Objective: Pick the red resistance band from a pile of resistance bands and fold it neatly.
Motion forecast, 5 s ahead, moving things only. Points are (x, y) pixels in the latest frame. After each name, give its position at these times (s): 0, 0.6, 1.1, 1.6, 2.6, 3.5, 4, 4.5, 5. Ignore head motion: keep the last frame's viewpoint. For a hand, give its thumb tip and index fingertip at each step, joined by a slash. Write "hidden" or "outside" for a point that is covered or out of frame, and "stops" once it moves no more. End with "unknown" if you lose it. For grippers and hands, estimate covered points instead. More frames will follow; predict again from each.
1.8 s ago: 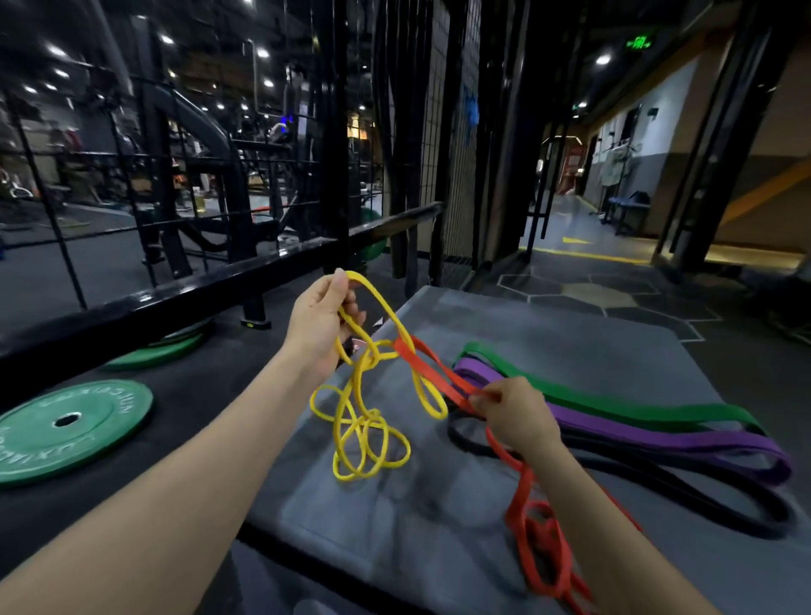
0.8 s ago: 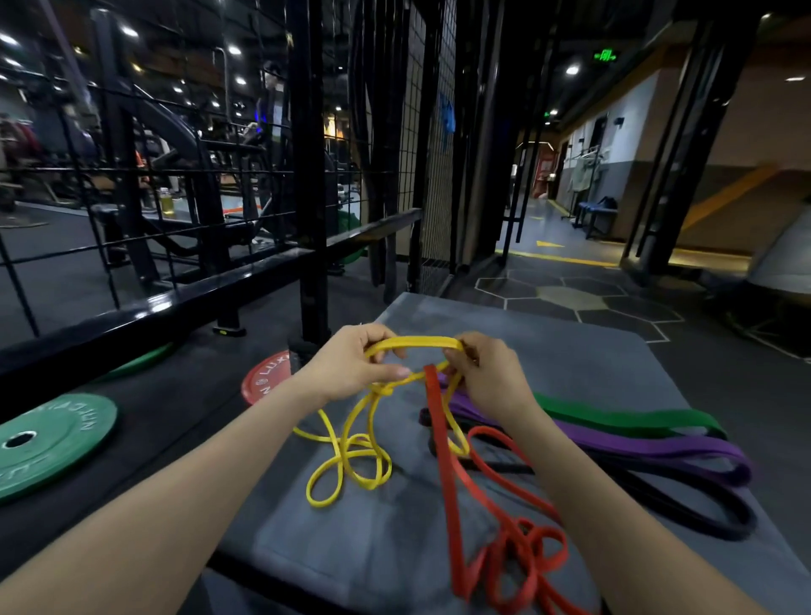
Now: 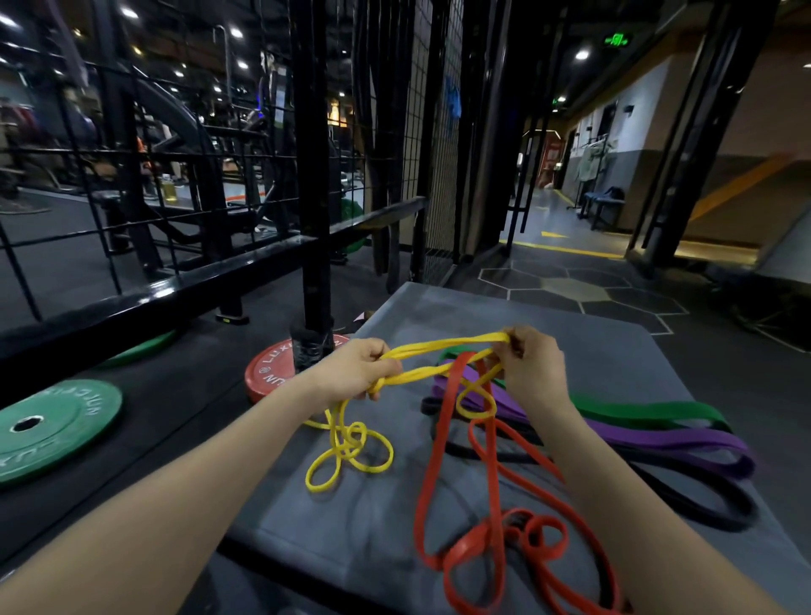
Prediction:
red resistance band: (501, 514) (482, 520) (470, 524) (500, 519) (457, 529) stops
yellow resistance band: (387, 399) (384, 404) (381, 404) (390, 394) (385, 422) (377, 417) (377, 426) (377, 417) (390, 429)
left hand: (401, 365)/(389, 370) (411, 327)/(412, 338) (409, 327)/(408, 338) (363, 359)/(369, 371) (400, 346)/(395, 357) (395, 338)/(406, 338) (399, 346)/(413, 342) (375, 345)/(381, 333) (374, 346)/(374, 357)
right hand: (499, 339)/(495, 347) (423, 341)/(420, 354) (421, 361)/(400, 367) (502, 335)/(497, 346) (435, 333)/(437, 356) (421, 316)/(414, 319) (413, 336)/(415, 362) (466, 306)/(457, 318) (423, 331)/(416, 354)

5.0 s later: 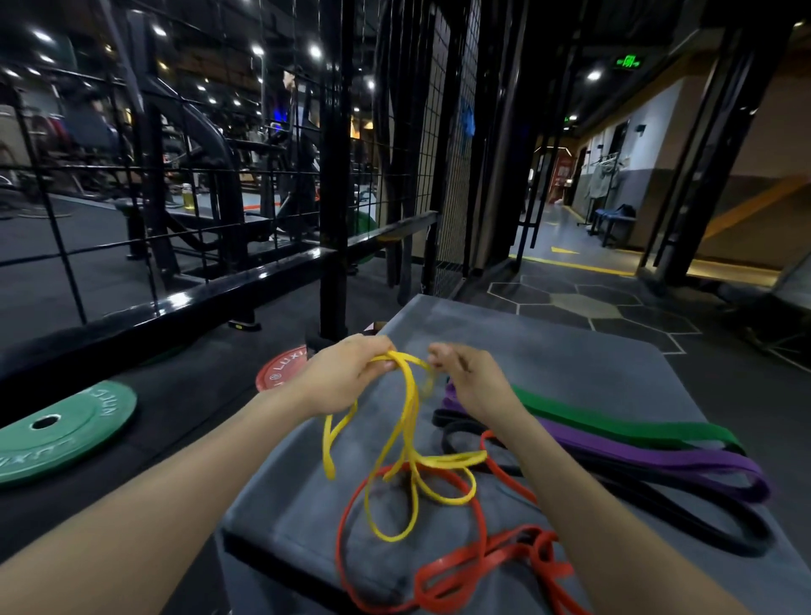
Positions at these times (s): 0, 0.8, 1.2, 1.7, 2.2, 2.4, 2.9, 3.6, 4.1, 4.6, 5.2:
red resistance band: (466, 541) (466, 541) (466, 541) (466, 541) (466, 541) (466, 541) (466, 541) (476, 531) (502, 544) (511, 548) (501, 550)
yellow resistance band: (403, 441) (411, 442) (405, 433) (396, 436) (387, 449) (389, 458) (379, 460) (354, 470) (371, 480) (369, 476) (384, 431)
left hand: (390, 360)/(389, 371) (403, 359)/(410, 361) (382, 347)/(392, 358) (353, 354)/(370, 348) (349, 359)/(365, 357) (345, 371)/(365, 370) (300, 357)/(304, 357) (413, 538)/(415, 495) (427, 513)/(423, 495) (436, 492)/(427, 500) (388, 319)/(386, 334)
right hand: (436, 348)/(429, 370) (421, 346)/(415, 353) (432, 345)/(422, 345) (438, 347)/(427, 345) (438, 339)/(430, 350) (443, 346)/(435, 353) (458, 345)/(451, 357) (460, 473)/(460, 474) (460, 528)/(473, 528) (460, 493)/(478, 511) (532, 450)/(530, 453)

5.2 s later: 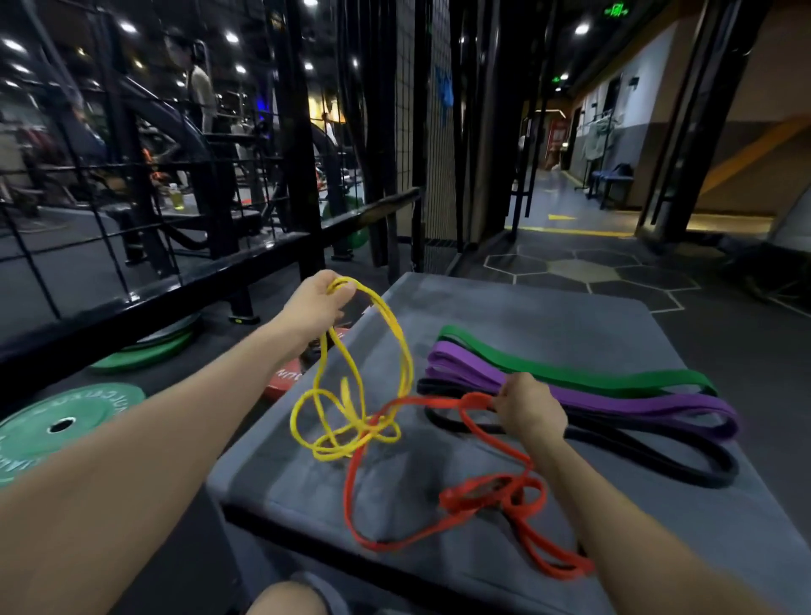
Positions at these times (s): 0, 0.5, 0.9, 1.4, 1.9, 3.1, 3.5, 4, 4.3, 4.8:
red resistance band: (469, 484) (461, 462) (461, 462) (461, 462) (461, 462) (488, 467) (505, 487) (512, 493) (513, 498) (548, 508)
yellow resistance band: (352, 387) (344, 392) (311, 339) (339, 336) (343, 287) (322, 418) stops
left hand: (351, 281)/(350, 295) (379, 250)/(384, 262) (284, 175)/(290, 185) (347, 226)/(351, 242) (331, 172)/(340, 183) (490, 485)/(484, 461) (435, 427)/(438, 445) (426, 444)/(431, 437) (426, 444)/(430, 462) (486, 409)/(475, 383)
right hand: (504, 395)/(503, 398) (380, 358)/(407, 321) (423, 365)/(429, 383) (423, 275)/(423, 283) (392, 277)/(387, 273) (545, 445)/(542, 447) (546, 471)/(550, 462) (507, 506)/(510, 477) (521, 492)/(519, 466) (528, 400)/(524, 399)

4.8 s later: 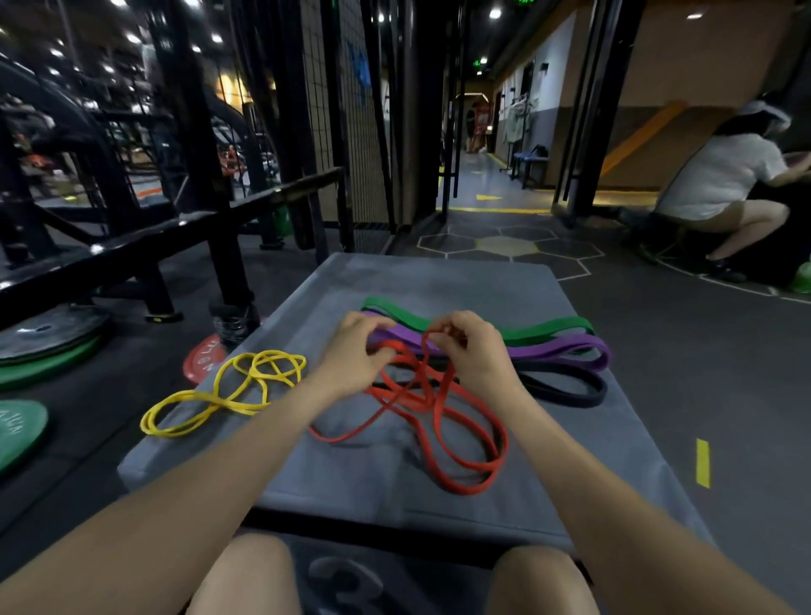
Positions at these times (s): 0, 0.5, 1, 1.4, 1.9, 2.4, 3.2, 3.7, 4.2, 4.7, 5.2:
red resistance band: (424, 403) (427, 357) (449, 229) (454, 210) (466, 238) (474, 277) (432, 292) (436, 314) (459, 334) stops
left hand: (397, 350)/(389, 330) (435, 201)/(439, 195) (456, 45)/(458, 39) outside (353, 37)/(356, 29) (296, 82)/(297, 76) (444, 198)/(447, 209) (424, 236)/(422, 234) (368, 214)/(368, 224) (284, 141)/(296, 136) (302, 258)/(294, 267)
right hand: (433, 336)/(429, 336) (443, 185)/(439, 181) (448, 70)/(440, 92) (437, 111)/(432, 127) (469, 147)/(462, 156) (494, 181)/(491, 185) (453, 192)/(445, 187) (479, 174)/(470, 173) (507, 202)/(498, 203) (498, 240)/(506, 253) (506, 211)/(501, 212)

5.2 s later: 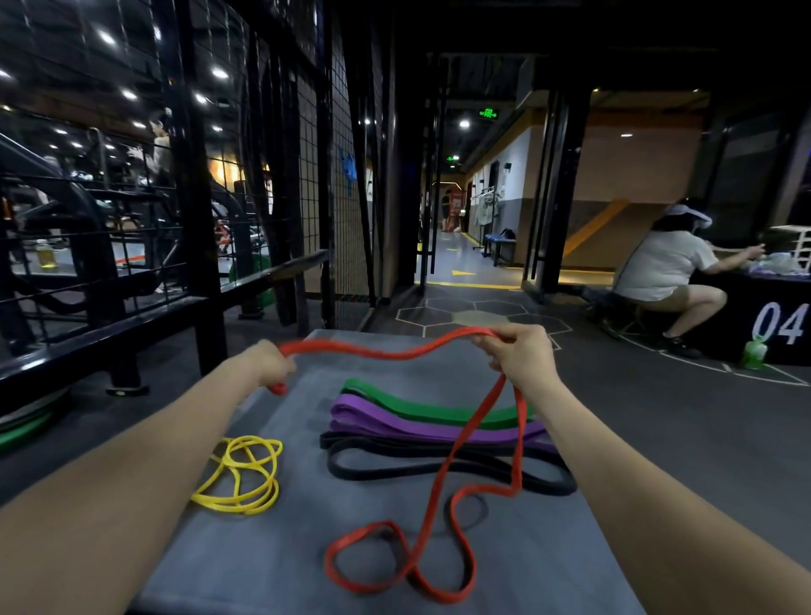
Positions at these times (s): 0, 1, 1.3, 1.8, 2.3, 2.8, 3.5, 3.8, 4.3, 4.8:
red resistance band: (437, 463) (425, 440) (431, 416) (449, 421) (434, 447) (432, 441) (463, 366) (447, 359) (419, 456) (392, 478)
left hand: (292, 368)/(284, 377) (388, 290)/(390, 293) (380, 294)/(377, 296) (385, 299)/(374, 321) (451, 312)/(458, 314) (446, 300)/(444, 304) (411, 179)/(428, 191) (342, 213)/(356, 227) (432, 372)/(421, 374) (388, 425)/(375, 430)
right hand: (474, 334)/(469, 334) (445, 333)/(453, 337) (459, 310)/(472, 305) (469, 303)/(473, 313) (445, 297)/(443, 296) (469, 289)/(454, 285) (511, 313)/(502, 310) (542, 348)/(530, 347) (472, 410)/(467, 408) (419, 435)/(425, 432)

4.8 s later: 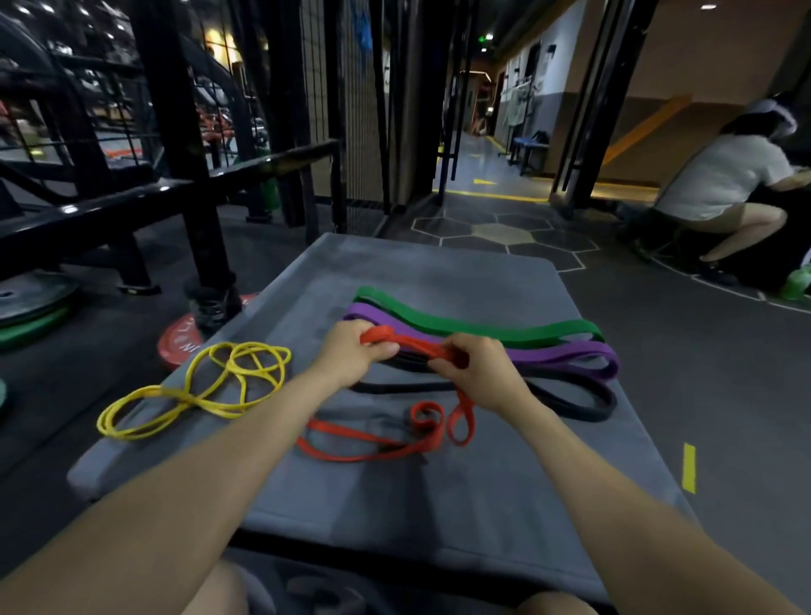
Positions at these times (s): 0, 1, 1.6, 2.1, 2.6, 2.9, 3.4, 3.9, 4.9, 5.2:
red resistance band: (399, 403) (371, 410) (374, 423) (369, 413) (379, 423) (377, 429) (383, 394) (415, 326) (426, 279) (416, 285)
left hand: (396, 347)/(381, 351) (339, 354)/(335, 356) (336, 365)/(327, 376) (330, 359)/(321, 371) (365, 384)/(341, 375) (344, 352)/(339, 365) (390, 228)/(384, 254) (447, 84)/(444, 118) (436, 40)/(447, 60) (444, 74)/(453, 88)
right hand: (432, 359)/(439, 356) (453, 415)/(440, 403) (462, 405)/(460, 411) (459, 397)/(459, 396) (472, 412)/(478, 405) (438, 385)/(446, 375) (389, 248)/(393, 251) (474, 95)/(460, 107) (481, 11)/(471, 15) (467, 32)/(455, 47)

